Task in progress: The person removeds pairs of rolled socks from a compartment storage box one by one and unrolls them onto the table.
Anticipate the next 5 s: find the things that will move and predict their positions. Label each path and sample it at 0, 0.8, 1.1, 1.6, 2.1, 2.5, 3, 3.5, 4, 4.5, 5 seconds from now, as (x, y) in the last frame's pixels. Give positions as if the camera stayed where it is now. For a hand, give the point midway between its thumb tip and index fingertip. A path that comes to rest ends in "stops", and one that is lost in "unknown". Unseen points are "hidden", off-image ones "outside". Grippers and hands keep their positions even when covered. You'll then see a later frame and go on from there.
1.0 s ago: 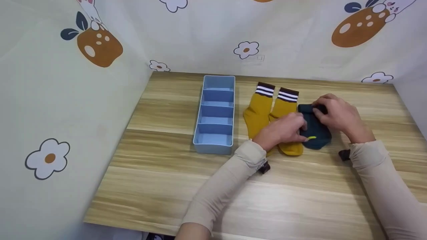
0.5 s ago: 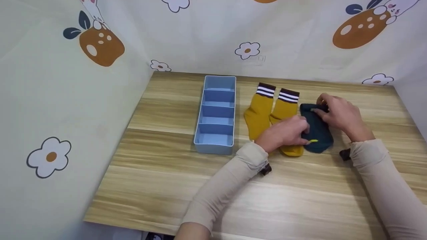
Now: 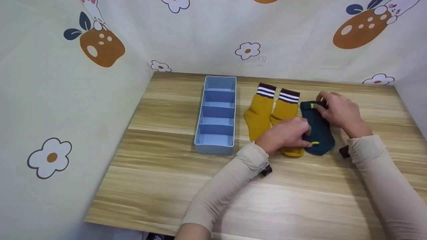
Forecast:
dark green sock with yellow marks: (318, 129) (320, 128) (320, 128) (321, 127) (321, 126) (322, 123) (322, 122) (324, 123) (338, 122) stops
left hand: (307, 143) (308, 147) (308, 147) (308, 152) (309, 150) (315, 146) (316, 145) (311, 148) (314, 144) (316, 151) (312, 153)
right hand: (314, 106) (316, 103) (316, 104) (316, 105) (320, 110) (324, 105) (322, 108) (326, 109) (345, 111) (346, 110) (336, 134)

